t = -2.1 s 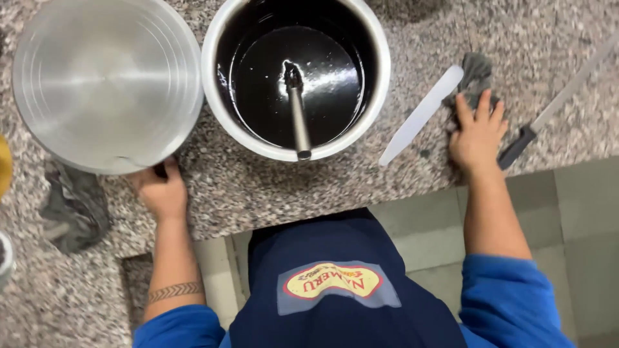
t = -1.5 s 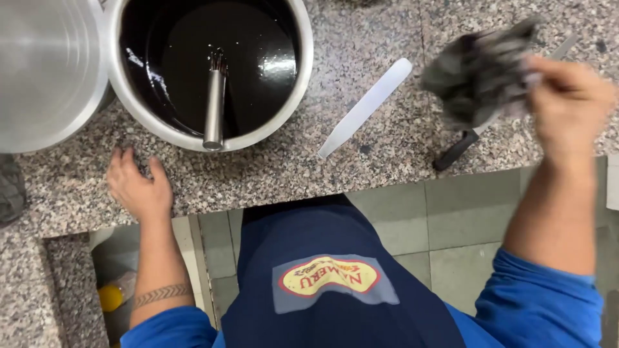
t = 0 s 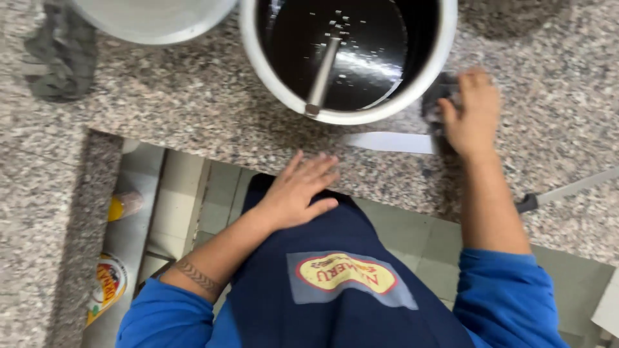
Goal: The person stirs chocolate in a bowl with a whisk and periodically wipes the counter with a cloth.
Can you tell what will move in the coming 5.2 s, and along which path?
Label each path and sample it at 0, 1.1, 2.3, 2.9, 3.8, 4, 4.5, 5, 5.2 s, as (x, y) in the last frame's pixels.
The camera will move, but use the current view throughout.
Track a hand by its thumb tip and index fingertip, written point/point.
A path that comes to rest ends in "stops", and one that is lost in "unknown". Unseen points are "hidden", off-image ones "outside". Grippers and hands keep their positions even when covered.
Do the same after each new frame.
metal pot of chocolate: (346, 41) (405, 47) outside (377, 36) stops
crumpled grey cloth: (442, 102) (492, 143) (484, 127) (499, 120) (528, 153) (546, 161) (506, 171) (512, 162) (533, 150)
flat steel palette knife: (392, 142) (392, 142) (392, 142) (392, 142) (392, 142) (392, 142) (392, 142) (392, 142) (408, 155)
left hand: (332, 201)/(333, 174) (298, 100)/(298, 71) (303, 3)/outside (291, 95)/(304, 104) (529, 131)/(515, 121) (519, 149)/(507, 148) (496, 163)/(487, 154) (477, 183)/(485, 170) (452, 214)/(462, 184)
right hand: (439, 103)/(460, 73) (499, 139)/(527, 120) (496, 47)/(445, 29) (487, 133)/(525, 107) (499, 198)/(467, 160) outside/(576, 140) (505, 195)/(550, 140) (499, 180)/(524, 150) (513, 159)/(534, 135)

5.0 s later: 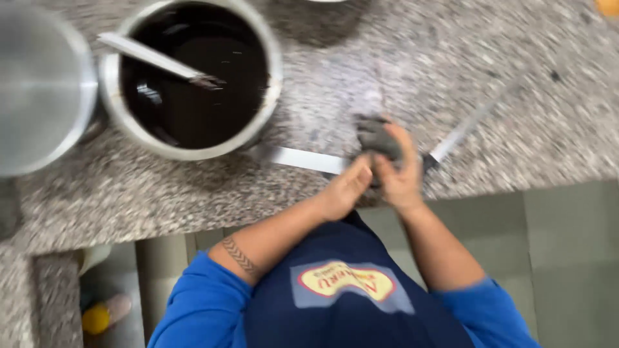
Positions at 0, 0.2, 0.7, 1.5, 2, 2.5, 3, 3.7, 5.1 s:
metal pot of chocolate: (192, 75) (192, 75) (192, 75) (192, 75) (192, 75) (192, 75) (188, 96) (176, 94) (182, 102)
crumpled grey cloth: (377, 143) (407, 126) (355, 138) (276, 174) (283, 120) (285, 146) (305, 160) (298, 185) (356, 166)
flat steel palette knife: (305, 159) (294, 162) (158, 191) outside stops
round metal cake turntable: (29, 89) (29, 89) (29, 89) outside outside outside outside stops
left hand: (360, 170)/(377, 155) (351, 205)/(357, 174) (186, 212)/(170, 190) (54, 88)/(78, 88) unknown
right hand: (378, 162)/(391, 129) (404, 138)/(413, 112) (345, 162)/(356, 131) (276, 177)/(284, 154) (275, 168)/(276, 140) (272, 172)/(279, 162) (311, 166)/(307, 142) (304, 187)/(292, 167) (353, 164)/(355, 144)

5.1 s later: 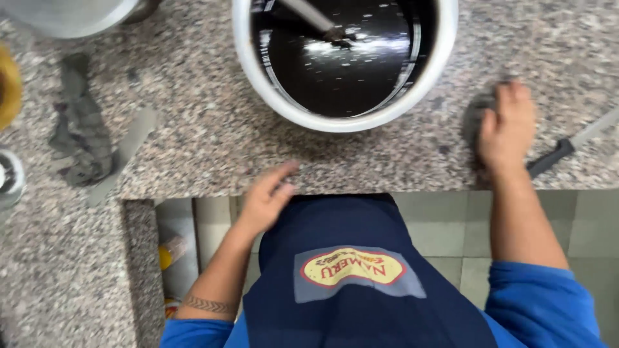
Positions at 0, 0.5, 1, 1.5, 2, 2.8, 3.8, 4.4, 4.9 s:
steel whisk: (314, 17) (314, 17) (314, 17) (314, 17) (314, 17) (269, 44) (338, 67) (315, 65) (317, 92)
crumpled grey cloth: (481, 124) (243, 160) (205, 182) (419, 127) (435, 122) (384, 140) stops
left hand: (289, 186)/(289, 164) (253, 229)/(257, 213) (218, 229)/(224, 206) (249, 100)/(259, 94) outside (271, 95)/(281, 112) (289, 133)/(299, 156) (279, 125)/(291, 146) (274, 54)/(285, 69)
right hand: (474, 122)/(482, 99) (275, 151)/(262, 126) (246, 188)/(224, 177) (430, 130)/(433, 113) (447, 119)/(451, 105) (265, 55)/(252, 18) (343, 93)/(343, 73) (312, 84)/(308, 66) (318, 114)/(315, 97)

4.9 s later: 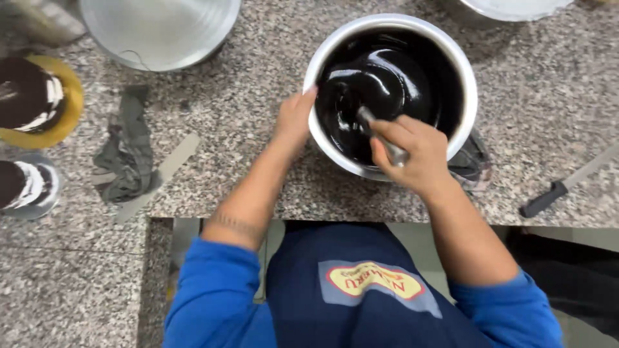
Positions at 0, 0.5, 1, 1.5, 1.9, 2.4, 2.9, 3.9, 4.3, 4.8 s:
metal pot of chocolate: (390, 96) (384, 100) (384, 100) (399, 100) (386, 97) (379, 90) (374, 89) (400, 108) (400, 108) (378, 112)
steel whisk: (373, 126) (386, 135) (378, 142) (384, 151) (396, 157) (443, 90) (419, 142) (373, 131) (373, 168) (345, 153)
left hand: (318, 96)/(323, 109) (287, 72)/(313, 89) (327, 175)/(339, 189) (334, 132)/(339, 148) (324, 166)/(319, 154) (330, 163)/(305, 115) (330, 162)/(305, 117) (343, 166)/(347, 180) (404, 187)/(402, 151) (337, 163)/(345, 150)
right hand: (378, 142)/(377, 129) (392, 142)/(392, 127) (388, 149)/(387, 134) (395, 156)/(394, 144) (409, 161)/(405, 148) (460, 82)/(455, 83) (435, 133)/(427, 126) (375, 143)/(375, 127) (379, 173)/(378, 153) (451, 115)/(470, 90)

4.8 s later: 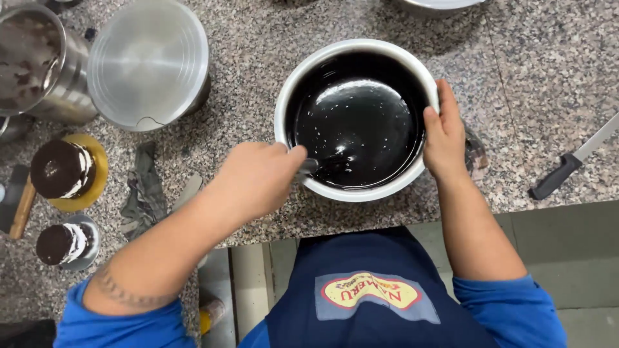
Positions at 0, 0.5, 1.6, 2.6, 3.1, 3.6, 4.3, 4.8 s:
steel whisk: (309, 166) (371, 108) (347, 128) (297, 137) (308, 104) (338, 118) (320, 102) (344, 139)
left hand: (292, 177)/(298, 165) (351, 115)/(345, 109) (323, 137)/(328, 124) (300, 144)/(297, 137) (306, 131)/(295, 125) (320, 134)/(319, 124) (311, 123)/(306, 116) (324, 134)/(319, 133)
right hand: (425, 110)/(441, 80) (431, 105)/(435, 84) (424, 95)/(431, 73) (426, 98)/(434, 76) (427, 96)/(435, 73) stops

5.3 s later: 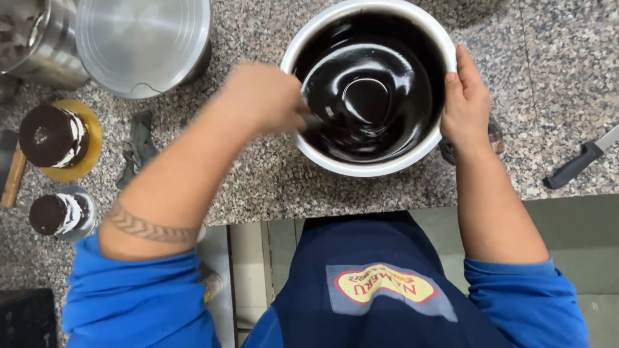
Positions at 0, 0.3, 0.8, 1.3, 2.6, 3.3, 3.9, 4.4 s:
steel whisk: (309, 119) (347, 124) (302, 110) (332, 131) (320, 94) (313, 102) (352, 110) (321, 123)
left hand: (311, 121)/(312, 111) (335, 120)/(332, 112) (313, 117)/(307, 108) (295, 149)/(300, 131) (278, 139)/(276, 115) (274, 131)/(272, 110) (336, 121)/(341, 103) (321, 124)/(323, 110)

